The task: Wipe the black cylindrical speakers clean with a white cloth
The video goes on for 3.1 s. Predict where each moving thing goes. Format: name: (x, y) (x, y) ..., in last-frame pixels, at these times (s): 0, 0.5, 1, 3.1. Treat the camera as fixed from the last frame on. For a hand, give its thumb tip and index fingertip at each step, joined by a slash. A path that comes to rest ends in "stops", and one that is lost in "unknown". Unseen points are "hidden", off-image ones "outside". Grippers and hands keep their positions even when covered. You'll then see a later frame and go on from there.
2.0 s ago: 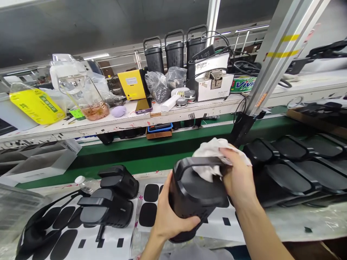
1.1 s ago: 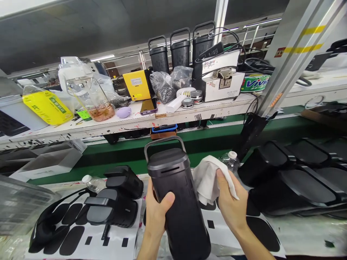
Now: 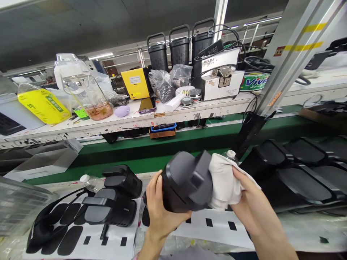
black cylindrical speaker with handle: (183, 184) (171, 187) (201, 192) outside
white cloth: (225, 182) (219, 203) (236, 208) hidden
left hand: (186, 201)/(161, 175) (173, 196)/(166, 191) (152, 187)/(161, 180) (211, 250)/(218, 226)
right hand: (228, 166)/(222, 159) (224, 176)/(206, 173) (237, 171)/(225, 189) outside

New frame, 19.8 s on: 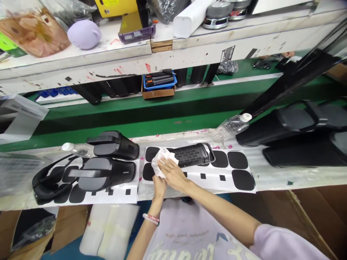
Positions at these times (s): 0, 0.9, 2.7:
black cylindrical speaker with handle: (189, 155) (182, 149) hidden
white cloth: (163, 161) (218, 144) (213, 137)
right hand: (165, 173)/(153, 165) (223, 134)/(216, 134) (212, 160)/(198, 124)

